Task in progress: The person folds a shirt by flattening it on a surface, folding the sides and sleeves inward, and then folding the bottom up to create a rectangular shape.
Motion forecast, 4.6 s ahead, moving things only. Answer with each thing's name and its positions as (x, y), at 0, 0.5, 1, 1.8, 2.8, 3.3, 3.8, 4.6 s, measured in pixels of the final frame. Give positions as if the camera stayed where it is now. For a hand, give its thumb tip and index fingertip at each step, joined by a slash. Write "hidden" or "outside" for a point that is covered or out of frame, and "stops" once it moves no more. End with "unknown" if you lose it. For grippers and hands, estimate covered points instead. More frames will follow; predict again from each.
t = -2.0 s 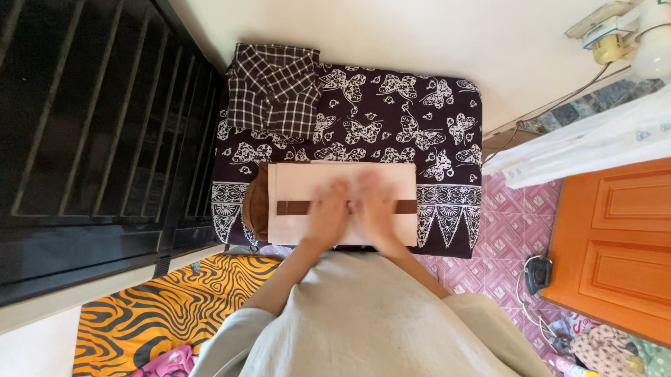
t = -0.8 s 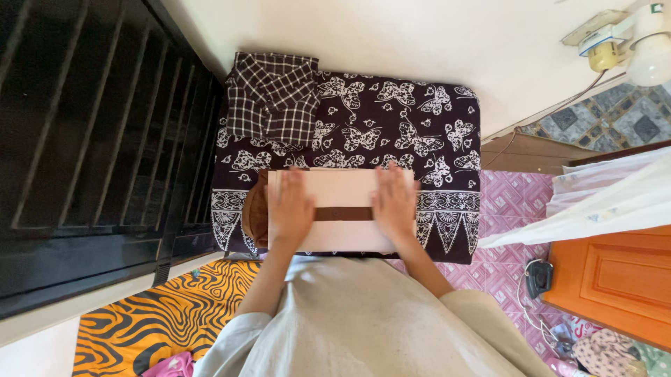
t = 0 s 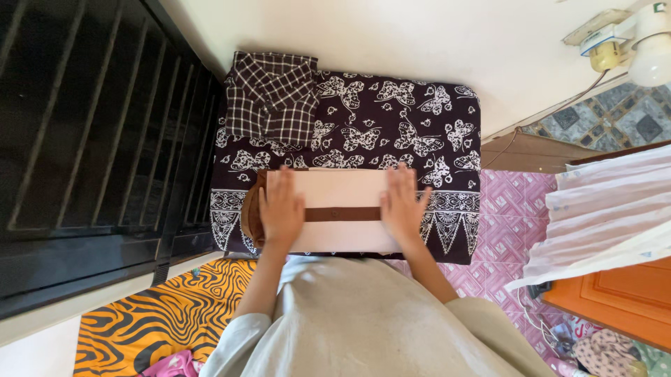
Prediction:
left hand: (300, 197)/(292, 170) (345, 209)/(339, 181) (291, 218)/(279, 190) (290, 203)/(281, 176) (330, 197)/(324, 169) (301, 212)/(292, 183) (320, 226)/(313, 194) (266, 189)/(265, 192)
right hand: (382, 193)/(388, 169) (352, 209)/(357, 182) (394, 209)/(405, 185) (403, 195)/(416, 173) (380, 190)/(396, 167) (380, 201)/(387, 175) (344, 222)/(350, 193) (417, 195)/(422, 201)

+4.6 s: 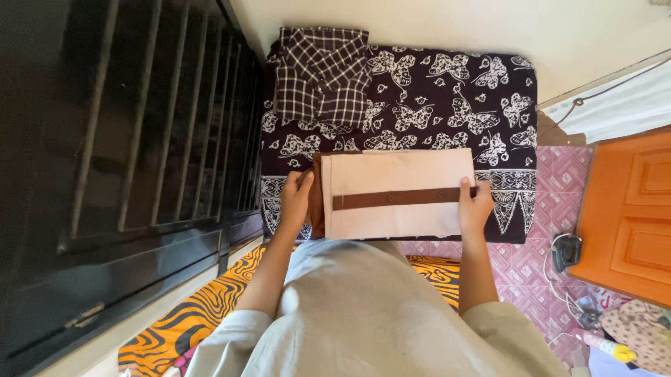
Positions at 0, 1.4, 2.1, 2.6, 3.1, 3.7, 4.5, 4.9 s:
cream shirt with brown collar and trim: (392, 195) (351, 190) stops
left hand: (311, 176)/(308, 179) (305, 174)/(296, 147) (301, 176)/(293, 148) (321, 184)/(316, 155) (343, 177)/(339, 148) (315, 184)/(301, 158) (329, 187)/(313, 162) (344, 189)/(326, 156)
right hand: (465, 179)/(469, 185) (409, 169)/(425, 146) (410, 169)/(426, 147) (375, 179)/(386, 152) (385, 174)/(398, 150) (413, 179)/(419, 154) (393, 185)/(412, 161) (378, 180)/(387, 152)

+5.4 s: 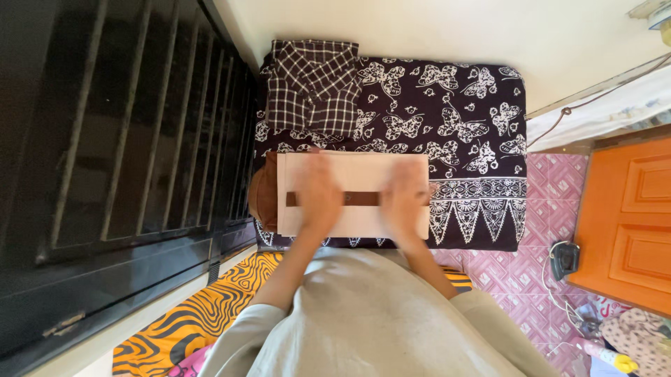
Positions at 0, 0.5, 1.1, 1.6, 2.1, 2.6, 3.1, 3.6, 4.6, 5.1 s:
cream shirt with brown collar and trim: (346, 195) (346, 195) (346, 195) (346, 195) (346, 195) (347, 197) (327, 198) (303, 201) (296, 199) (294, 200)
left hand: (333, 186)/(320, 157) (323, 202)/(311, 170) (355, 190)/(350, 163) (299, 181)/(284, 156) (372, 193)/(362, 162) (368, 194)/(359, 162) (301, 182)/(298, 167) (271, 180)/(292, 185) (301, 200)/(298, 173) (293, 191)/(281, 162)
right hand: (388, 186)/(399, 162) (391, 206)/(404, 177) (368, 188)/(377, 161) (417, 179)/(433, 159) (418, 194)/(428, 182) (414, 196)/(420, 188) (361, 199)/(372, 185) (283, 213)/(290, 197) (300, 200)/(306, 170) (318, 183)/(333, 161)

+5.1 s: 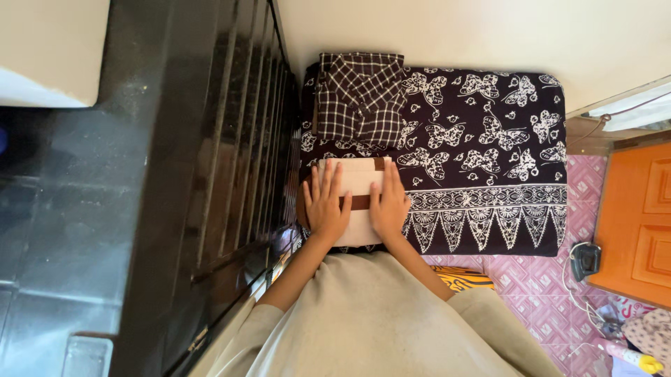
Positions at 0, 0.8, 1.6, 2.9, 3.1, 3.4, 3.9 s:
cream shirt with brown collar and trim: (352, 201) (352, 201) (356, 201) (421, 177) stops
left hand: (350, 192)/(339, 164) (347, 194)/(342, 167) (334, 184)/(301, 187) (417, 201)/(413, 170) (418, 202)/(413, 171) (422, 199)/(419, 164) (413, 177)/(401, 149)
right hand: (376, 184)/(389, 162) (367, 188)/(372, 162) (380, 180)/(393, 170) (420, 187)/(420, 158) (425, 174)/(429, 146) (426, 171)/(435, 143) (434, 170)/(445, 144)

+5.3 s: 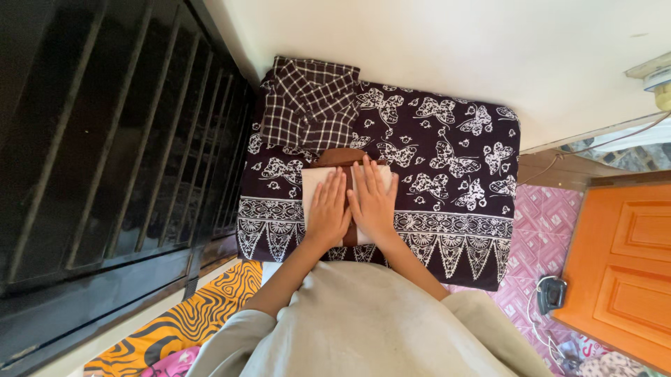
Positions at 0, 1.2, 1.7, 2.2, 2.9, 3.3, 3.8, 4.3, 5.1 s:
left hand: (352, 204)/(341, 175) (340, 199)/(329, 170) (313, 182)/(290, 161) (354, 203)/(350, 174) (332, 192)/(320, 166) (319, 186)/(302, 174) (317, 191)/(305, 178) (296, 195)/(293, 191) (313, 194)/(290, 174)
right hand: (350, 191)/(357, 164) (358, 191)/(359, 166) (370, 170)/(377, 153) (374, 151)/(379, 162) (355, 186)/(365, 160) (375, 173)/(385, 157) (380, 181)/(385, 167) (377, 195)/(375, 190) (378, 183)/(376, 186)

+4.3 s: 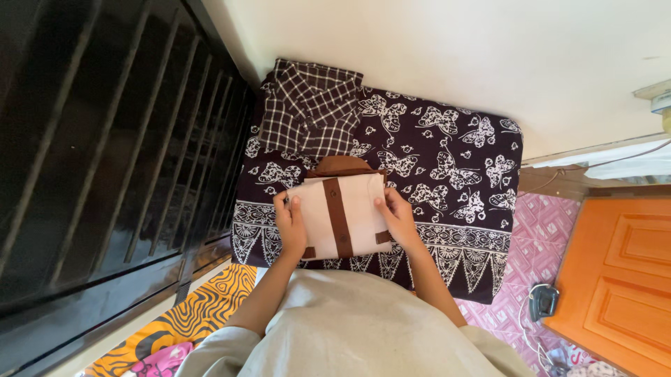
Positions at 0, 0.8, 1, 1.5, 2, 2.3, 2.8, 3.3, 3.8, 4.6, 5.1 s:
left hand: (294, 198)/(291, 193) (311, 197)/(289, 176) (317, 196)/(280, 177) (321, 200)/(308, 175) (328, 207)/(320, 178) (344, 215)/(336, 185) (312, 191)/(304, 166) (348, 215)/(338, 184) (312, 196)/(304, 170) (322, 202)/(313, 174) (348, 211)/(341, 179)
right hand: (376, 201)/(374, 196) (377, 189)/(376, 192) (370, 190)/(382, 168) (345, 193)/(351, 167) (375, 177)/(376, 159) (354, 196)/(364, 169) (370, 184)/(374, 165) (370, 185)/(378, 167) (362, 206)/(367, 180) (369, 193)/(373, 168) (364, 198)/(380, 171)

